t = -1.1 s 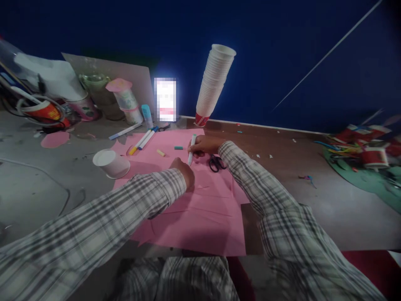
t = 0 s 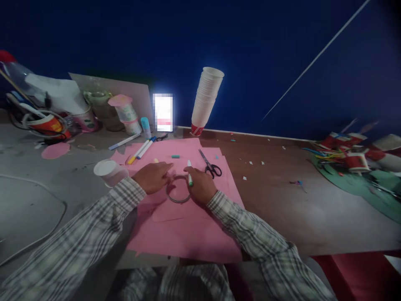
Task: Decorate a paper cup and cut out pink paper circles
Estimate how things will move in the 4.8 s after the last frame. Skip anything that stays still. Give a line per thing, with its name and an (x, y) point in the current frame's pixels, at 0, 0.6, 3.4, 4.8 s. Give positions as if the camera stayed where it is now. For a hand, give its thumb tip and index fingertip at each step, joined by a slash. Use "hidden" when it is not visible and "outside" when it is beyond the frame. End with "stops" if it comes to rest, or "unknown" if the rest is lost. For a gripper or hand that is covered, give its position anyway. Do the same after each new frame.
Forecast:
white marker pen: (189, 174) (236, 150) (178, 141) (151, 165)
teal marker cap: (175, 156) (175, 156) (175, 156) (148, 168)
thin tape roll: (179, 189) (221, 164) stops
pink paper sheet with traced circle: (180, 192) (180, 192) (151, 161) (148, 154)
left hand: (171, 176)/(174, 169) (161, 174)/(161, 173) (154, 164)/(153, 166) (149, 161)/(149, 163)
right hand: (189, 179)/(184, 169) (228, 157)/(229, 148) (181, 157)/(173, 147) (157, 192)/(153, 184)

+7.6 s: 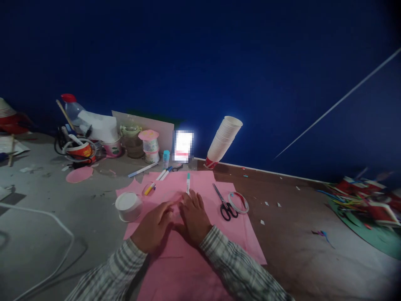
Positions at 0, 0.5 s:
left hand: (171, 211)/(176, 205) (171, 215)/(176, 215)
right hand: (172, 225)/(176, 205) (210, 195)/(202, 191)

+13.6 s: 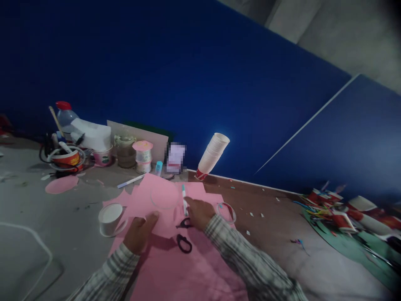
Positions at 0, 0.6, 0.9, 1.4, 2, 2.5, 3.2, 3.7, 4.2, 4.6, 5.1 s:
thin tape roll: (227, 212) (227, 212) (227, 212) (226, 212) (204, 206) (187, 207) (188, 209) (185, 215) (206, 193) (204, 187) (200, 192)
pink paper sheet with traced circle: (160, 201) (159, 204) (158, 203) (158, 200) (153, 196) stops
right hand: (187, 208)/(183, 201) (182, 172)/(179, 163) (195, 188)/(191, 180) (224, 223)/(219, 217) (217, 209)/(211, 209) (192, 233)/(193, 200) (189, 223)/(180, 217) (191, 222)/(189, 221) (205, 204)/(203, 202) (203, 195)/(200, 191) (184, 224)/(185, 227)

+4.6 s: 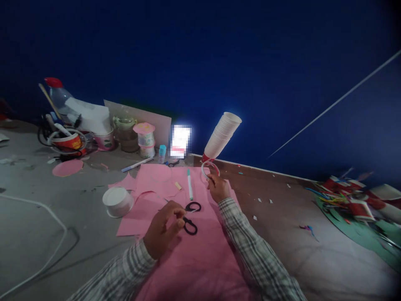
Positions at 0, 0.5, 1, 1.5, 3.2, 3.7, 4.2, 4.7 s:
small strip of white tape: (187, 210) (185, 209) (192, 205) (203, 199) hidden hidden hidden hidden
left hand: (183, 218)/(185, 218) (174, 208)/(181, 215) (177, 208)/(186, 205) (182, 217)/(183, 221) unknown
right hand: (209, 180)/(205, 176) (189, 209)/(190, 212) (197, 203)/(195, 198) (205, 196)/(207, 188) unknown

